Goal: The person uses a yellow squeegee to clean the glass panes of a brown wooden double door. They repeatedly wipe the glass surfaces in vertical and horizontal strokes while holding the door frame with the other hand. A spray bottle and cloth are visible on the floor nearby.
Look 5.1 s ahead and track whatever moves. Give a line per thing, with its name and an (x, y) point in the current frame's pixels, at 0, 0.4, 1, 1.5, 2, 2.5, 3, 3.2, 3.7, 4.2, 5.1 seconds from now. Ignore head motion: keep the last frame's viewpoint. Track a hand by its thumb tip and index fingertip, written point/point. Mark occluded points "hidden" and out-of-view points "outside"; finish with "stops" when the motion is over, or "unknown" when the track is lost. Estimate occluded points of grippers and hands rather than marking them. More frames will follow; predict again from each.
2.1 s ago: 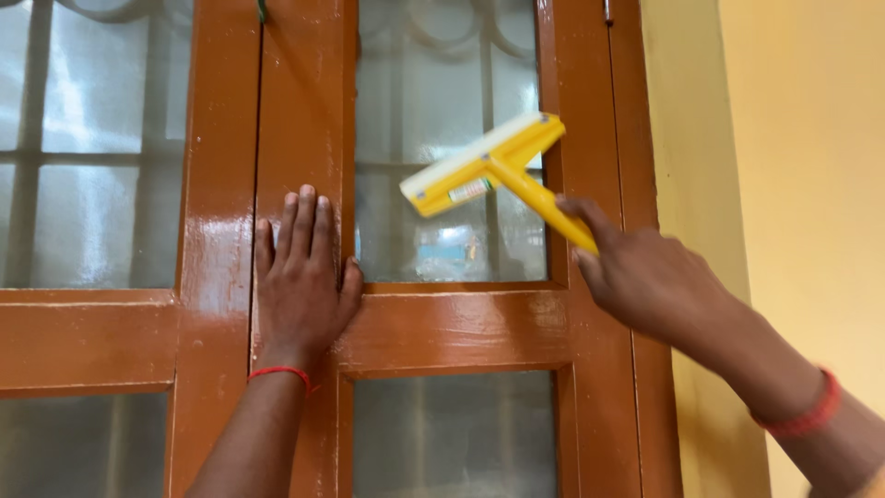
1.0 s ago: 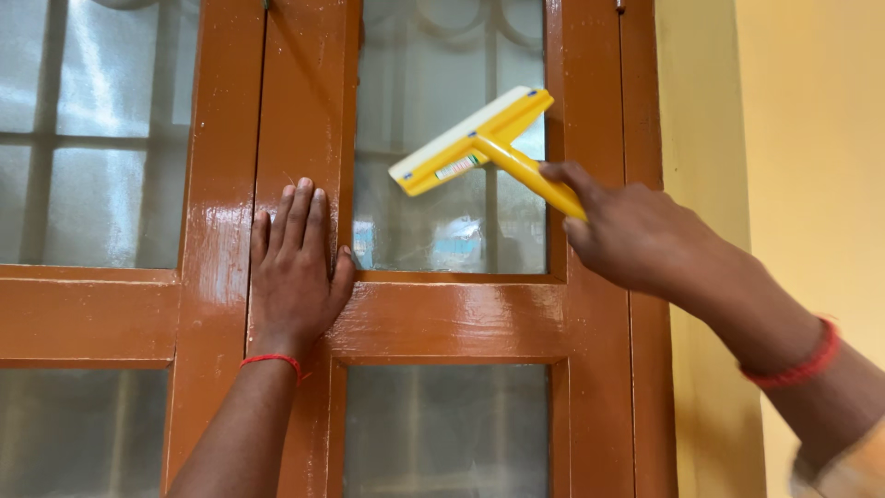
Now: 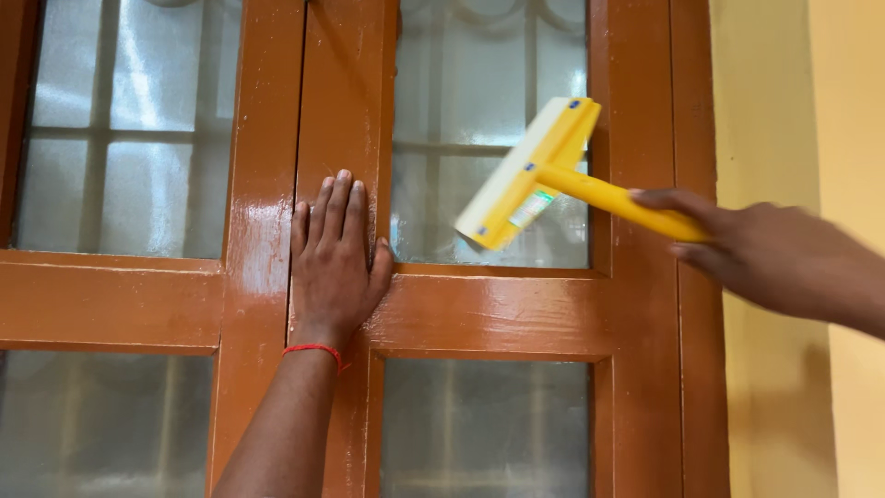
yellow squeegee: (553, 177) (521, 184) (555, 186) (650, 296) (532, 298) (554, 318) (589, 339) (539, 348) (492, 344) (537, 435) (583, 469)
left hand: (376, 244)/(354, 184) (373, 241)/(349, 182) (370, 247)/(349, 190) (370, 250)/(349, 193) (376, 253)/(357, 200) (384, 266)/(361, 212) (385, 341)/(369, 253) (366, 385)/(338, 261) (383, 373)/(334, 279) (410, 439)/(374, 361) (420, 454)/(379, 390)
right hand: (687, 257)/(663, 201) (676, 239)/(623, 189) (710, 229)/(656, 185) (708, 297)/(698, 262) (735, 341)/(717, 335) (696, 394)/(706, 358) (712, 383)/(706, 338) (677, 390)/(671, 343) (598, 405)/(612, 371) outside outside

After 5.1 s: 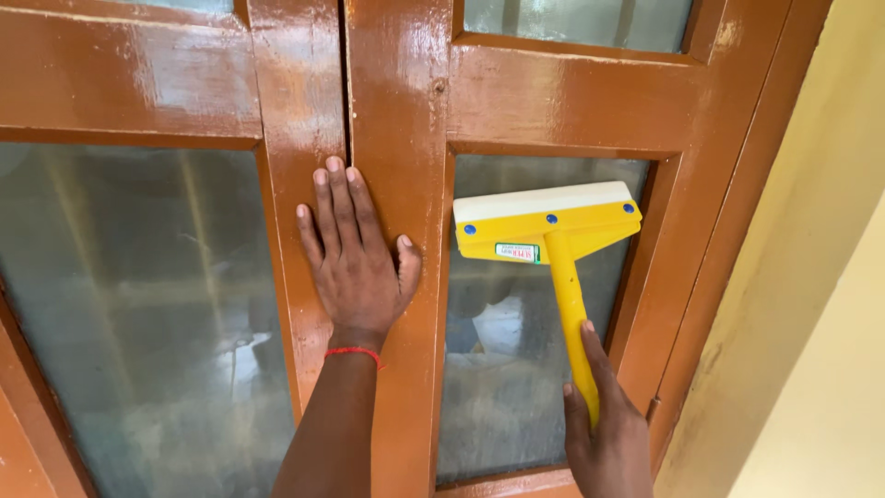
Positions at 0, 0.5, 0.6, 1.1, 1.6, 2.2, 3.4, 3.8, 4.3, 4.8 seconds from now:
yellow squeegee: (559, 252) (558, 261) (553, 277) (558, 224) (554, 271) (554, 250) (543, 327) (543, 294) (542, 308) (544, 301)
left hand: (399, 240)/(348, 173) (398, 243)/(350, 176) (399, 243)/(350, 178) (395, 245)/(348, 181) (394, 245)/(348, 181) (392, 249)/(347, 187) (384, 257)/(344, 198) (378, 259)/(339, 201) stops
right hand: (570, 396)/(593, 337) (561, 389)/(591, 329) (555, 393)/(585, 336) (559, 371)/(592, 309) (564, 404)/(589, 346) (569, 387)/(596, 329) (557, 451)/(581, 399) (564, 428)/(586, 375) (561, 444)/(583, 390) (570, 432)/(591, 373)

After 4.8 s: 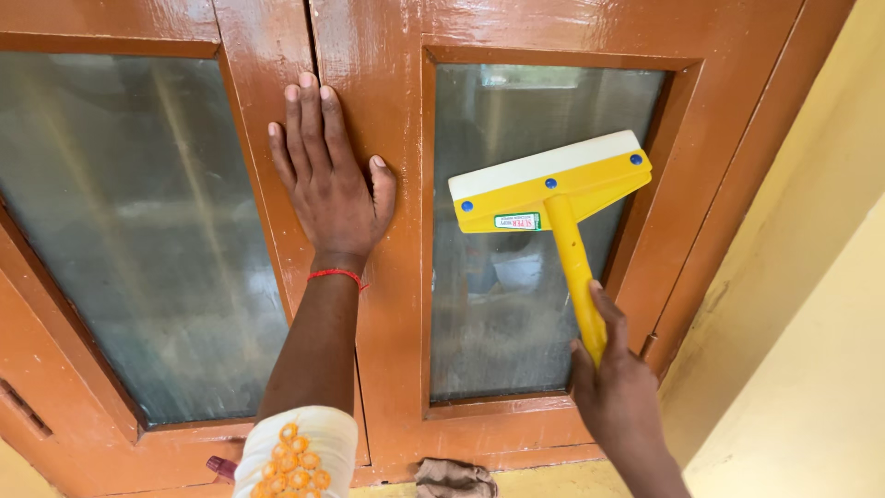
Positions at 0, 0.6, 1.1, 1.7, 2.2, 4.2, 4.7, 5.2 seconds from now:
yellow squeegee: (560, 216) (554, 302) (543, 299) (535, 316) (529, 369) (539, 245) (546, 259) (662, 259)
left hand: (371, 159)/(324, 88) (377, 223)/(339, 166) (372, 224)/(340, 165) (372, 226)/(339, 167) (374, 227)/(342, 166) (366, 230)/(337, 171) stops
right hand: (571, 349)/(601, 292) (565, 409)/(591, 361) (548, 404)/(576, 358) (539, 420)/(564, 379) (537, 465)/(558, 424) (535, 371)/(564, 328) (549, 386)/(580, 340) (649, 372)/(688, 328)

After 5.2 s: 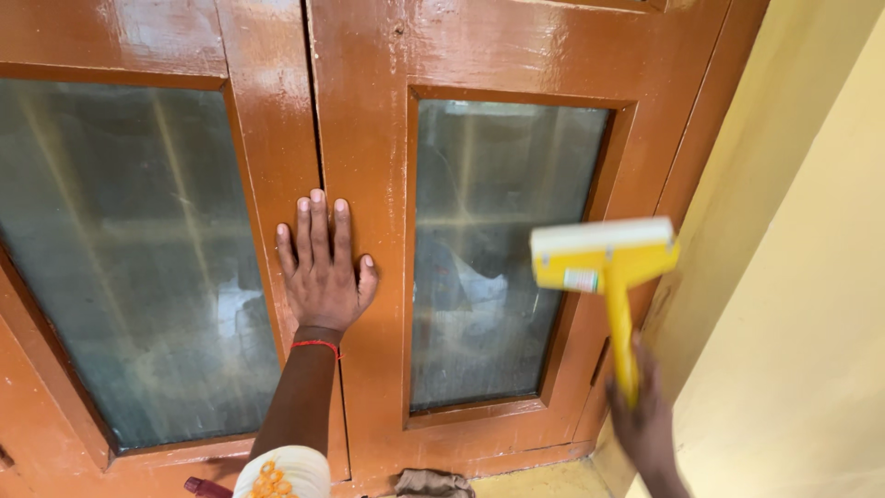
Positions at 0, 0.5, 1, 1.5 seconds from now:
yellow squeegee: (614, 279) (615, 319) (633, 275) (663, 174)
left hand: (361, 256)/(337, 203) (361, 254)/(337, 202) (365, 257)/(335, 206) (394, 228)/(348, 115)
right hand: (610, 378)/(639, 338) (623, 414)/(649, 369) (645, 369)/(685, 325) (674, 286)/(705, 234)

